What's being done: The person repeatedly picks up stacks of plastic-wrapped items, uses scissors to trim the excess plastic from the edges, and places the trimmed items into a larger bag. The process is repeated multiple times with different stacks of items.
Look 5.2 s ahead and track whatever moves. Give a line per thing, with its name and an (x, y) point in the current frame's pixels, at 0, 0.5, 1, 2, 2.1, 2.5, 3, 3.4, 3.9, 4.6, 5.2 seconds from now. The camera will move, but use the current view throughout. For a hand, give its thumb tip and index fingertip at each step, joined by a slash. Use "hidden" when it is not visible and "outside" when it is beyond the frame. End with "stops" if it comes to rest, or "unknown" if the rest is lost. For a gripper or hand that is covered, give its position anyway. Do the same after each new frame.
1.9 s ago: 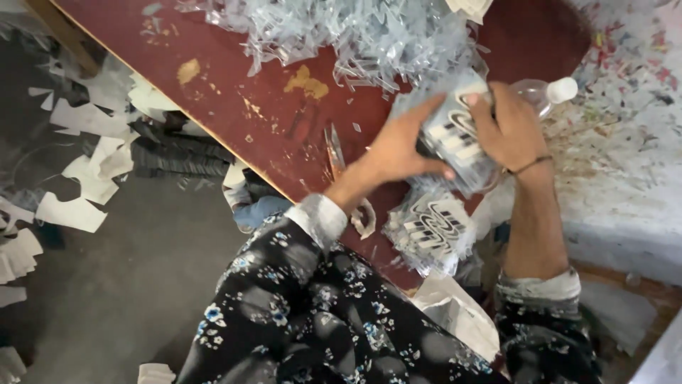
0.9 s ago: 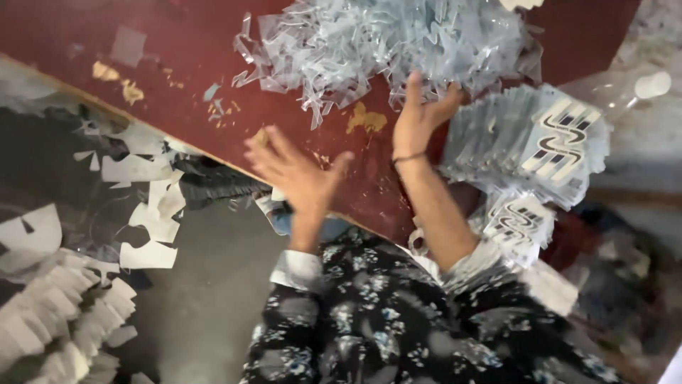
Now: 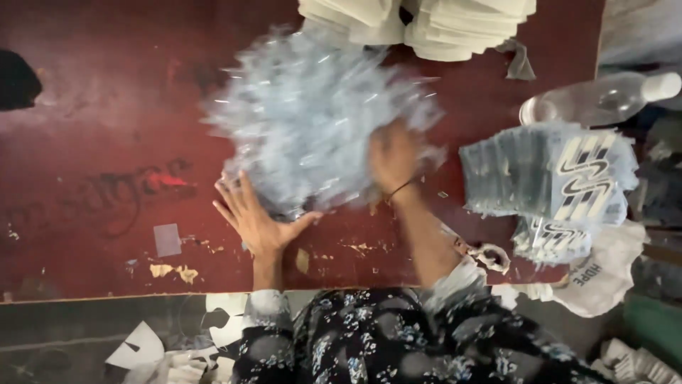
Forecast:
large heap of clear plastic trimmings: (318, 119) (294, 142) (269, 181) (332, 222) (342, 219) (345, 225) (349, 233) (381, 245) (580, 295) (610, 371) (509, 281)
left hand: (316, 213)/(242, 172) (315, 210)/(231, 191) (292, 246)/(220, 191) (299, 251)/(248, 187) (304, 263)/(257, 188) (317, 288)/(275, 204) (348, 294)/(339, 215) (354, 297)/(361, 230) (478, 332)/(556, 259) outside/(657, 349) (473, 273)/(467, 252)
right hand: (375, 135)/(384, 127) (374, 93)/(398, 71) (301, 187)/(312, 170) (404, 219)/(351, 150) (424, 232)/(363, 159) (413, 256)/(398, 205) (355, 245)/(371, 188) (368, 210)/(377, 180) (462, 303)/(464, 250) (474, 344)/(465, 319) (462, 300)/(474, 293)

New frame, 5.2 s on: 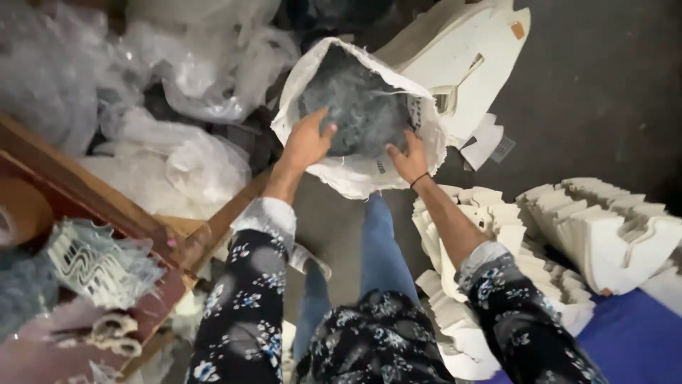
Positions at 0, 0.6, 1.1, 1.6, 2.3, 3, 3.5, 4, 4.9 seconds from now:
large heap of clear plastic trimmings: (357, 109) (358, 18) (358, 18) (358, 18) (358, 18) (358, 18) (358, 18) (358, 18) hidden
small clump of clear plastic trimmings: (53, 191) (53, 191) (53, 191) (53, 191) (52, 183) (82, 235) (85, 246) (94, 227) hidden
left hand: (336, 127)/(321, 107) (283, 225)/(264, 219) (214, 260)/(185, 281) (145, 235)/(112, 271) (119, 218)/(88, 230) (137, 220)/(94, 211) (109, 230)/(93, 224) (133, 211)/(94, 200) (291, 194)/(275, 177)
right hand: (384, 149)/(400, 126) (347, 130)/(341, 111) (237, 290)/(208, 263) (180, 223)/(141, 185) (86, 172)/(68, 141) (155, 212)/(80, 199) (118, 228)/(112, 217) (170, 173)/(171, 153) (395, 116)/(395, 109)

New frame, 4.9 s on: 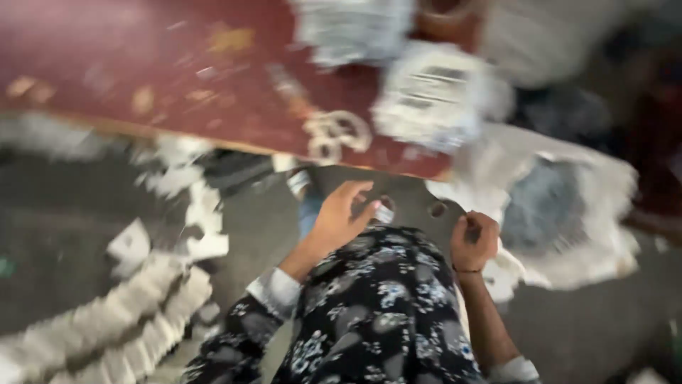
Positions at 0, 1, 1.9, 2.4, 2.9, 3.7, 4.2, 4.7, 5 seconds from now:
left hand: (378, 211)/(370, 188) (144, 68)/(93, 72) (135, 51)/(87, 54) (130, 51)/(82, 46) (247, 87)/(233, 51) (177, 107)/(177, 99) (242, 135)/(241, 114) (208, 137)/(195, 119) (187, 137)/(177, 115)
right hand: (463, 220)/(469, 217) (206, 95)/(230, 55) outside (250, 137)/(237, 108) (279, 180)/(260, 152) (499, 160)/(514, 147) (343, 151)/(345, 139) (278, 128)/(304, 93) (248, 148)/(267, 112)

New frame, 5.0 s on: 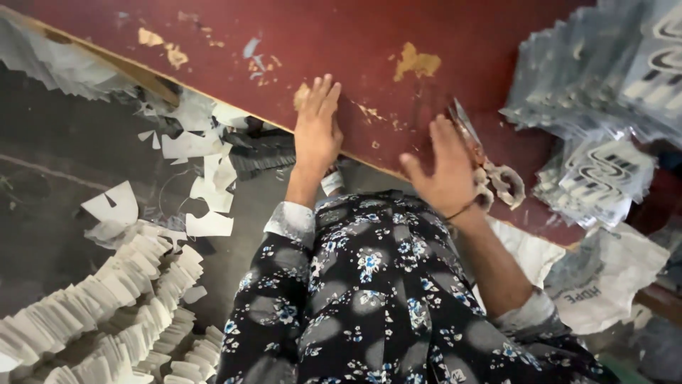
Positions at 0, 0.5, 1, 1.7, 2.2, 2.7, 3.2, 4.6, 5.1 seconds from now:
left hand: (328, 111)/(332, 83) (222, 164)/(210, 148) (207, 228)/(196, 218) (302, 139)/(291, 118) (360, 92)/(320, 66) (481, 171)/(476, 139) (402, 135)/(387, 102) (233, 212)/(218, 222) (271, 59)/(226, 15)
right hand: (409, 155)/(440, 122) (306, 134)/(352, 82) (263, 68)/(264, 37) (389, 178)/(381, 161) (627, 263)/(640, 261) (612, 258)/(632, 252) (479, 198)/(494, 183) (270, 103)/(261, 63) (363, 169)/(359, 138)

